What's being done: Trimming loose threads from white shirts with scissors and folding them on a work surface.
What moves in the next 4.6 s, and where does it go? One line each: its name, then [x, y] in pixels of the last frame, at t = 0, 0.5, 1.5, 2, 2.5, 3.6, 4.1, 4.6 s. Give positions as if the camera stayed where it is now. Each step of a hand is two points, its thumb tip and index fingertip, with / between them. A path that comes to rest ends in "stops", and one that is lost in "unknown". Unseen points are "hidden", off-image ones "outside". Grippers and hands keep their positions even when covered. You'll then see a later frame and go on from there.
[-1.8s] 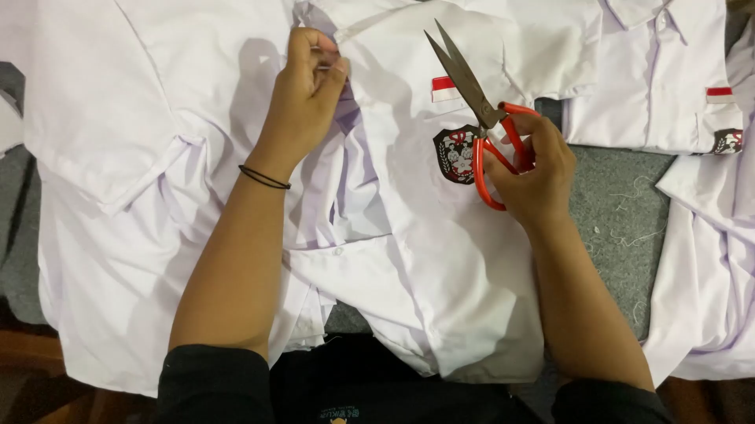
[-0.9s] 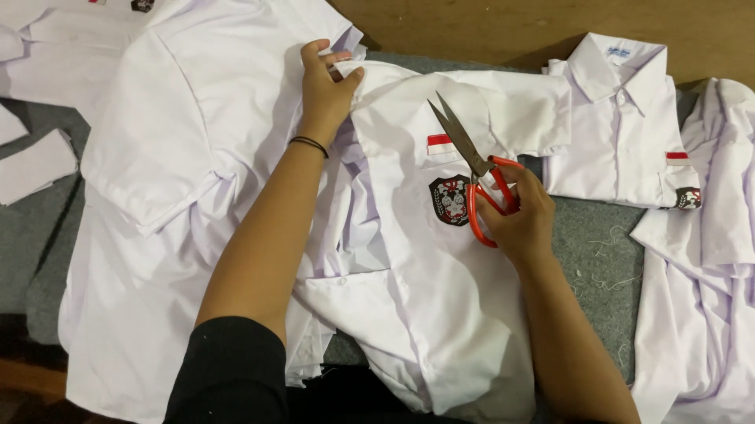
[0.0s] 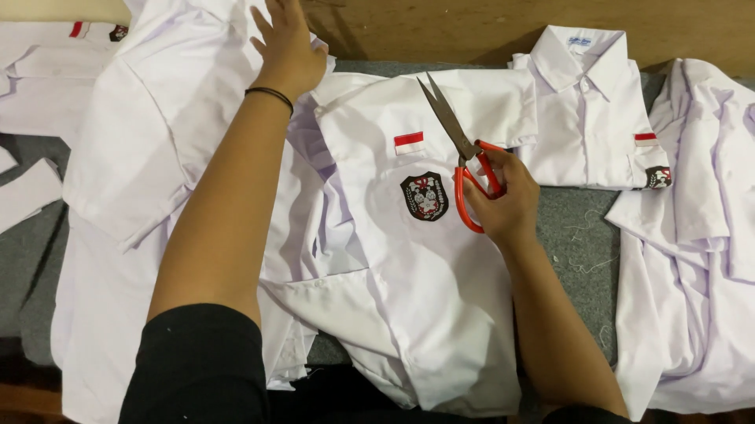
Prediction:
red-handled scissors: [468, 152] [550, 196] [582, 271] [582, 267] [580, 273] stops
white short-sleeved shirt with badge: [395, 236] [395, 236] [406, 236] [408, 237] [405, 237] [394, 247] [392, 250] [388, 246]
left hand: [314, 47]/outside [342, 267]/[351, 226] [421, 170]/[422, 170] [399, 142]/[397, 155] [407, 193]/[414, 177] [434, 349]/[440, 328] [416, 334]/[421, 321] [414, 333]/[419, 319]
right hand: [463, 181]/[482, 148] [543, 222]/[565, 209] [588, 295]/[602, 278] [589, 297]/[602, 276] [523, 301]/[536, 280] [437, 387]/[428, 362] [458, 288]/[455, 268] [438, 263]/[439, 264]

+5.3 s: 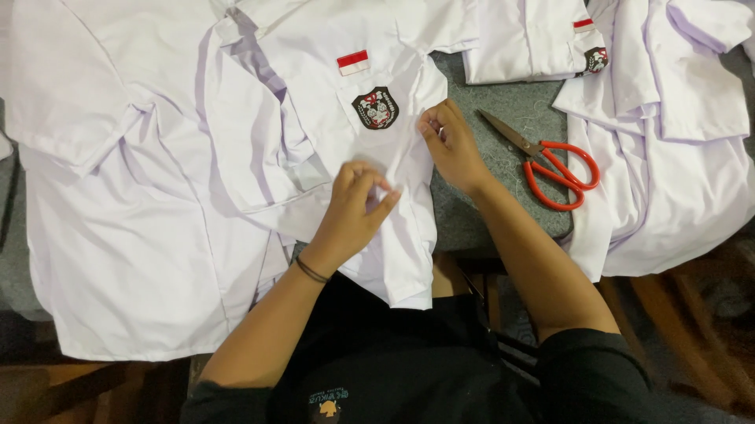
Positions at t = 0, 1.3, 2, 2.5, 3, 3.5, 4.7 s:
red-handled scissors: [533, 151] [535, 151] [492, 174] [481, 172] [476, 172] [481, 175] [523, 149]
white short-sleeved shirt with badge: [354, 153] [352, 146] [344, 145] [342, 145] [343, 144] [339, 143] [362, 161]
left hand: [397, 197]/[386, 193] [409, 129]/[412, 132] [402, 118]/[411, 123] [416, 113]/[413, 119] [415, 113]/[414, 123] [403, 109]/[404, 122] [319, 174]/[306, 150]
right hand: [425, 121]/[424, 126] [542, 177]/[558, 156] [493, 200]/[512, 167] [487, 201]/[506, 167] [483, 200]/[504, 171] [480, 202]/[499, 172] [416, 215]/[428, 198]

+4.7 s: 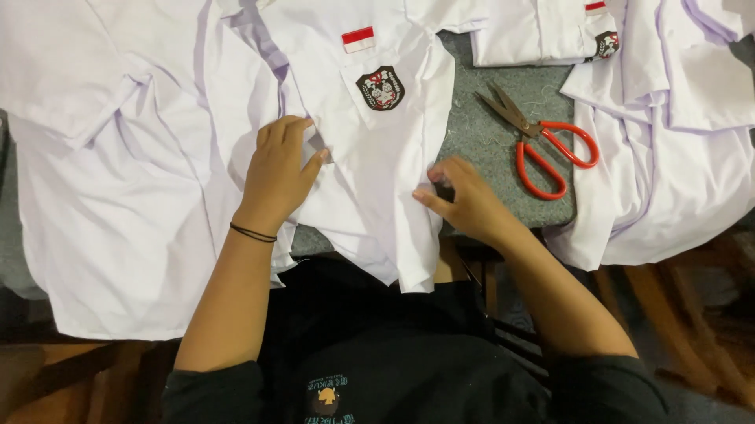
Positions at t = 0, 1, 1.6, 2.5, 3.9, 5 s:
white short-sleeved shirt with badge: [366, 141] [409, 127] [479, 135] [385, 93] [418, 123] [394, 142]
left hand: [321, 153]/[308, 129] [358, 238]/[361, 239] [286, 99]/[251, 52] [97, 63]/[83, 38] [250, 46]/outside [210, 37]/[208, 14]
right hand: [420, 198]/[432, 181] [512, 141]/[511, 119] [680, 158]/[681, 145] [607, 61]/[607, 74] [557, 184]/[558, 190] [529, 258]/[518, 261]

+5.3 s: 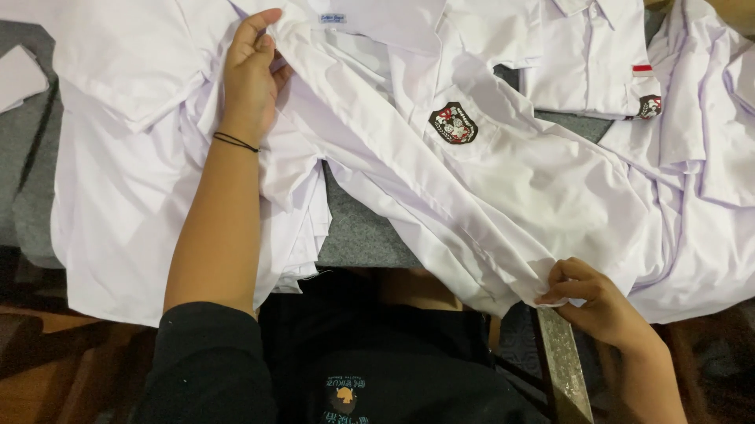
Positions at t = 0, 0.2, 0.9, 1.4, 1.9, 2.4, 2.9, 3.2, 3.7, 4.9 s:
red-handled scissors: hidden hidden hidden hidden hidden hidden [583, 175] [583, 179] [587, 183] [456, 185]
left hand: [270, 41]/[277, 14] [268, 41]/[277, 15] [283, 43]/[276, 18] [385, 172]/[392, 164] [388, 171]/[385, 177] [388, 168]/[382, 167] [366, 141]/[374, 155] [381, 167]/[387, 163] [368, 150]/[373, 161] [375, 143]/[375, 144]
right hand: [547, 305]/[537, 304] [547, 305]/[539, 305] [554, 299]/[543, 300] [537, 312]/[530, 292] [561, 234]/[556, 232] [603, 159]/[592, 152] [574, 183]/[584, 174] [580, 200]/[592, 191] [584, 205]/[595, 182] [460, 211]/[474, 189]

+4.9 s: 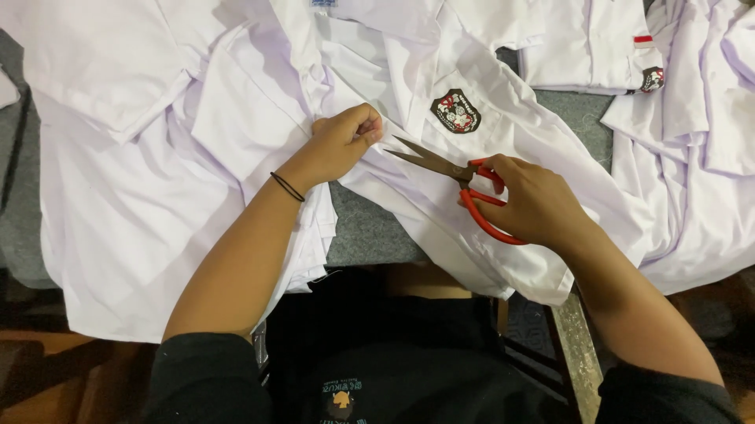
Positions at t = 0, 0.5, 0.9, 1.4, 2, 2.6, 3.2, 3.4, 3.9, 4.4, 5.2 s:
red-handled scissors: [466, 175] [450, 172] [446, 172] [447, 174] [443, 176] [590, 136] [605, 138] [592, 138] [597, 144] [618, 154] [618, 154]
left hand: [378, 136]/[377, 137] [379, 134]/[379, 134] [379, 136]/[379, 136] [381, 138]/[380, 139] [379, 131]/[380, 134] [368, 111]/[365, 108] [371, 112]/[376, 116] [373, 117]/[379, 117] [387, 132]/[358, 151] [390, 175]/[394, 143] [387, 153]/[390, 153]
right hand: [472, 202]/[484, 179] [462, 198]/[470, 170] [462, 198]/[468, 171] [458, 201]/[466, 171] [458, 202]/[464, 175] [591, 160]/[604, 141] [608, 155]/[619, 143] [592, 158]/[608, 142] [619, 150]/[628, 140] [513, 258]/[519, 243] [486, 267]/[498, 231]

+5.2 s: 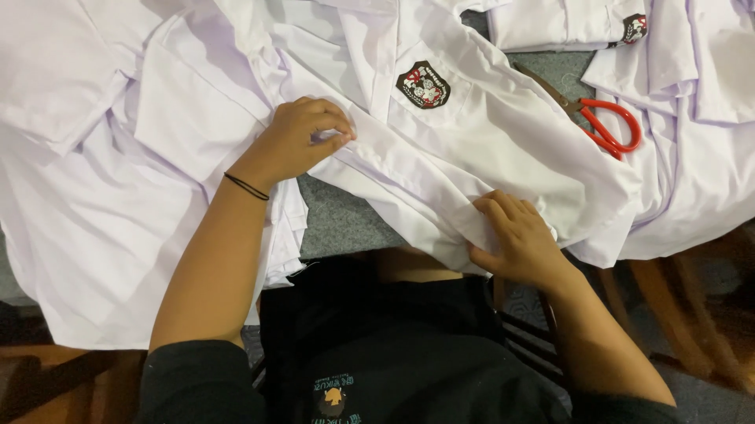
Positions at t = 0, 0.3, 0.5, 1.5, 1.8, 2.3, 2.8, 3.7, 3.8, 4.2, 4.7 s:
white short-sleeved shirt with badge: [407, 135] [407, 138] [405, 137] [427, 122] [426, 119] [412, 124] [389, 133] [369, 152] [368, 153] [364, 173] [362, 192]
left hand: [349, 140]/[353, 139] [335, 150]/[350, 134] [331, 124]/[338, 120] [332, 53]/outside [316, 63]/[320, 36] [219, 25]/outside [131, 22]/[119, 26] [137, 199]/[121, 179] [146, 208]/[134, 212] [90, 202]/[94, 187] [142, 274]/[130, 277]
right hand: [467, 248]/[475, 210] [516, 218]/[512, 200] [554, 200]/[554, 202] [604, 181]/[595, 174] [603, 187]/[598, 181] [606, 193]/[662, 161] [630, 156]/[639, 157] [557, 207]/[571, 229] [547, 229]/[552, 242] [578, 228]/[593, 228] [558, 305]/[549, 294]

